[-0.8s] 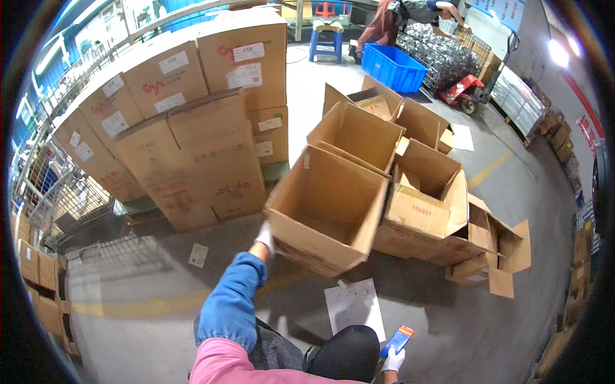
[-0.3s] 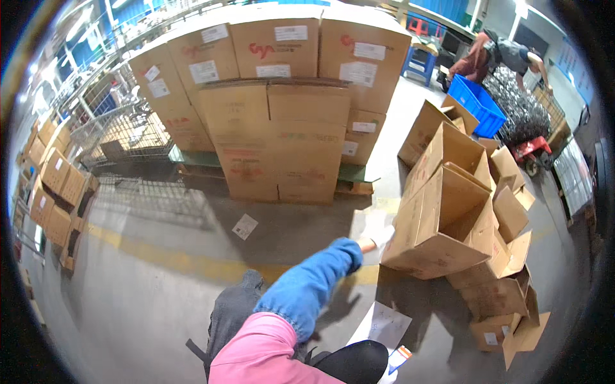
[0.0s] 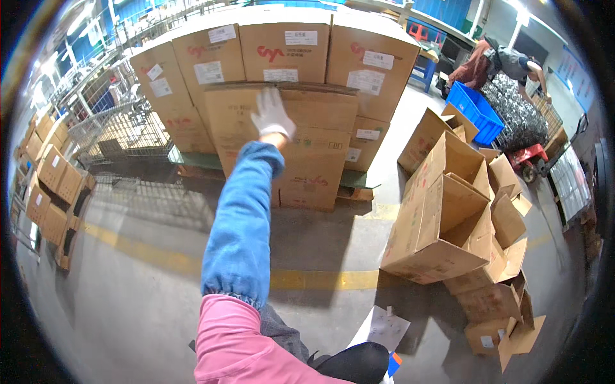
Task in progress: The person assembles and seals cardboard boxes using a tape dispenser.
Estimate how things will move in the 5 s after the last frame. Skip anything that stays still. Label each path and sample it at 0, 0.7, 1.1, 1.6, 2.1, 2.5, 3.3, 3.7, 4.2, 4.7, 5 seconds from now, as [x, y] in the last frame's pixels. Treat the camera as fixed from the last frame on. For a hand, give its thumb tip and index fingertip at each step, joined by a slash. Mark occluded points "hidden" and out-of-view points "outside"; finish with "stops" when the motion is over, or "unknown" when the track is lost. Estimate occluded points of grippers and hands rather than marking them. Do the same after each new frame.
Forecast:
cardboard box with loose flaps: [285, 151] [280, 159] [279, 165] [268, 182] [259, 210] [257, 256] [293, 275] [297, 274] [296, 274] [310, 268] [317, 263]
blue and orange tape dispenser: [394, 363] [393, 356] [395, 353] [395, 346] [432, 271] [460, 232] [378, 265] [375, 269] [367, 275] [354, 260] [378, 269]
left hand: [283, 116]/[272, 88] [263, 121]/[268, 96] [271, 140]/[271, 108] [258, 154]/[259, 135] [249, 205]/[247, 198] [238, 220]/[240, 198] [248, 188]/[221, 186] [269, 199]/[234, 195] [269, 221]/[241, 201] [282, 226]/[274, 209] [254, 238]/[261, 212]
right hand: [384, 372]/[386, 369] [385, 359]/[386, 362] [382, 359]/[381, 363] [392, 348]/[397, 343] [407, 296]/[405, 292] [406, 290]/[426, 264] [360, 302]/[367, 293] [358, 307]/[364, 298] [348, 312]/[357, 303] [334, 282]/[344, 287] [377, 283]/[392, 277]

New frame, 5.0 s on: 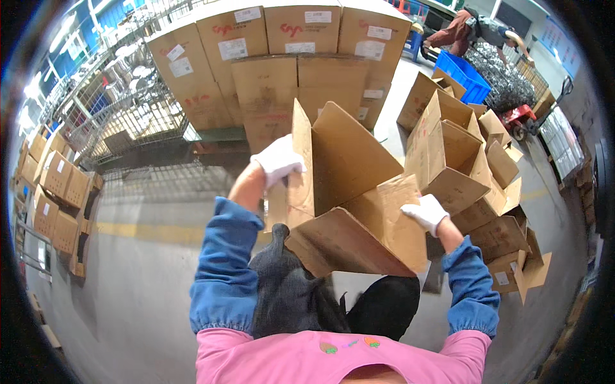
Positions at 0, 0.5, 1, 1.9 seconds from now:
cardboard box with loose flaps: [351, 197] [364, 195] [376, 193] [370, 200]
blue and orange tape dispenser: [403, 191] [437, 198] [438, 179] [444, 226]
left hand: [306, 169]/[305, 151] [326, 209]/[324, 173] [368, 189]/[371, 165] [373, 222]/[377, 213]
right hand: [403, 209]/[413, 206] [416, 174]/[428, 176] [395, 176]/[407, 180] [426, 270]/[429, 242]

